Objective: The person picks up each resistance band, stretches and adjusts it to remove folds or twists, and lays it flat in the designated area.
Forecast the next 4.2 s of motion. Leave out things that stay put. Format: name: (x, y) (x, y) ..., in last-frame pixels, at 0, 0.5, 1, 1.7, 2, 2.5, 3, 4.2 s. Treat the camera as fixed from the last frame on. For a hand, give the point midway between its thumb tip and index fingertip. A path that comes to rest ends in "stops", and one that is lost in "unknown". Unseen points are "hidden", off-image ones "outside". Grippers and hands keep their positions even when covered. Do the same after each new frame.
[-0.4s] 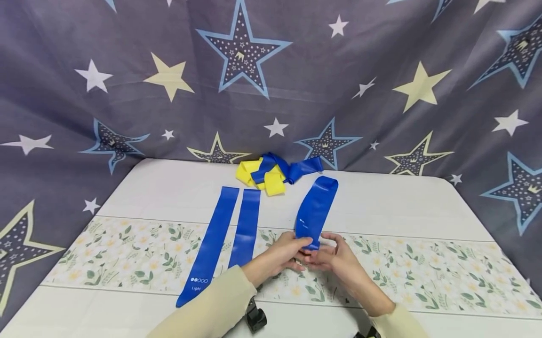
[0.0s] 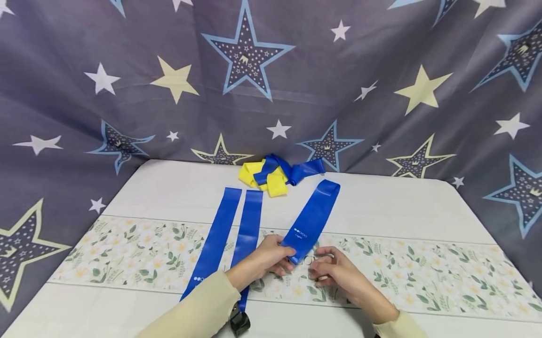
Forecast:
blue resistance band: (312, 222) (311, 231) (312, 232) (309, 243) (309, 245) (305, 257) (285, 261) (275, 248)
left hand: (289, 246) (287, 264) (291, 265) (292, 284) (294, 293) (291, 311) (270, 325) (263, 317)
right hand: (308, 257) (297, 257) (299, 254) (300, 252) (306, 240) (311, 212) (286, 205) (277, 186)

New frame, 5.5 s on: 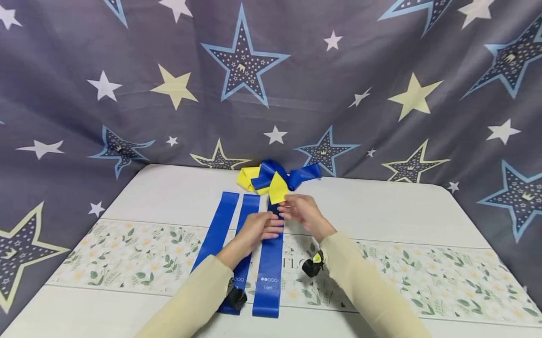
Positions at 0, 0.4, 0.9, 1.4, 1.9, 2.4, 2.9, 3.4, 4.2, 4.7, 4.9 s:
yellow resistance band: (278, 188) (276, 188) (279, 181) (283, 175) (288, 175) (299, 182) (305, 194) (306, 203) (304, 201) (300, 192) (297, 191)
left hand: (272, 215) (269, 198) (273, 182) (273, 184) (278, 193) (287, 205) (289, 212) (286, 214) (279, 191) (267, 170) (260, 164)
right hand: (279, 197) (276, 203) (282, 182) (289, 162) (293, 154) (304, 158) (312, 170) (321, 181) (322, 199) (323, 213) (325, 222)

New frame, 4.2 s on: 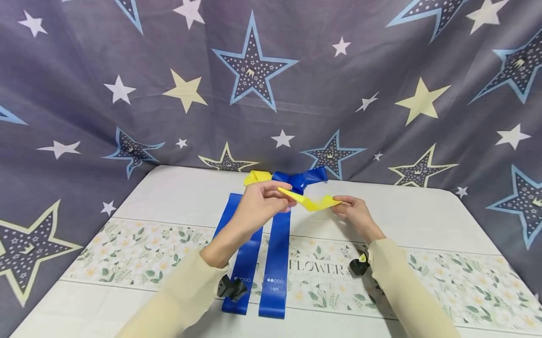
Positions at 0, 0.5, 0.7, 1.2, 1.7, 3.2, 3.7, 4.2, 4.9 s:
yellow resistance band: (311, 204) (307, 194) (304, 193) (301, 210) (302, 229) (307, 252) (308, 254) stops
left hand: (286, 193) (276, 172) (268, 166) (259, 163) (270, 166) (300, 194) (299, 199) (296, 191) (285, 187)
right hand: (328, 202) (330, 216) (331, 224) (329, 248) (318, 274) (305, 301) (307, 305) (316, 312) (320, 280)

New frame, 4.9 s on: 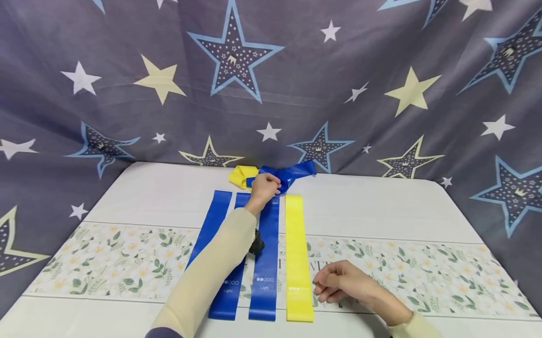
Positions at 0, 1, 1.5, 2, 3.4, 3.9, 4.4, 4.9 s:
blue resistance band: (283, 178) (285, 177) (290, 173) (293, 170) (313, 181) (322, 202) (332, 231) (326, 252)
left hand: (273, 183) (281, 188) (279, 176) (280, 163) (301, 171) (307, 213) (318, 255) (318, 286)
right hand: (311, 280) (307, 245) (308, 245) (304, 240) (318, 166) (325, 173) (323, 190) (321, 202)

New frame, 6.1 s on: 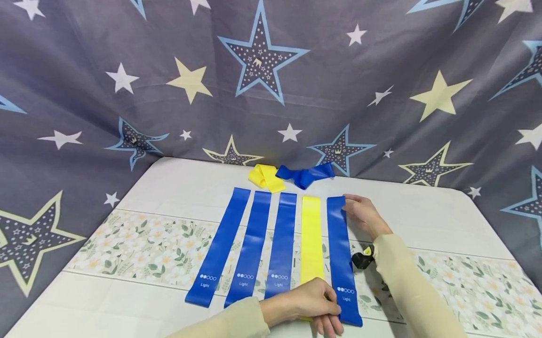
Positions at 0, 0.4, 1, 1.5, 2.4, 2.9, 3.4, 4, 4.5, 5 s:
yellow resistance band: (266, 177) (266, 177) (266, 177) (266, 177) (266, 177) (265, 171) (278, 173) (274, 168) (292, 158) (317, 160)
left hand: (335, 313) (330, 300) (316, 267) (296, 234) (275, 183) (272, 189) (268, 173) (270, 143) (294, 133) (318, 133)
right hand: (338, 201) (345, 192) (327, 189) (310, 189) (297, 194) (293, 202) (295, 206) (291, 208) (287, 195) (308, 168)

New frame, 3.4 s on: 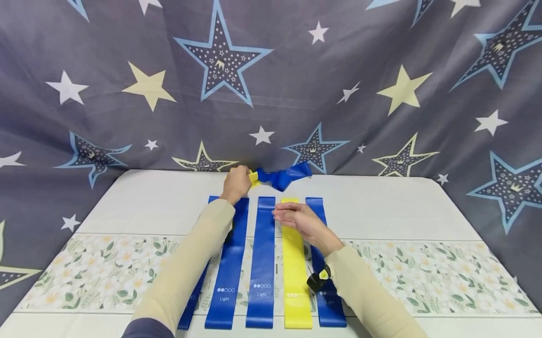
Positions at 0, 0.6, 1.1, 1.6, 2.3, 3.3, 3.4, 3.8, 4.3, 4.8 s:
yellow resistance band: (252, 177) (246, 174) (262, 163) (286, 164) (298, 173) (298, 201) (302, 210) (310, 236) (326, 245) (341, 254)
left hand: (243, 178) (242, 147) (264, 135) (287, 135) (298, 121) (292, 121) (291, 126) (296, 151) (307, 175) (316, 192)
right hand: (272, 210) (269, 213) (263, 200) (281, 171) (290, 178) (297, 241) (300, 249) (312, 271) (332, 284) (350, 294)

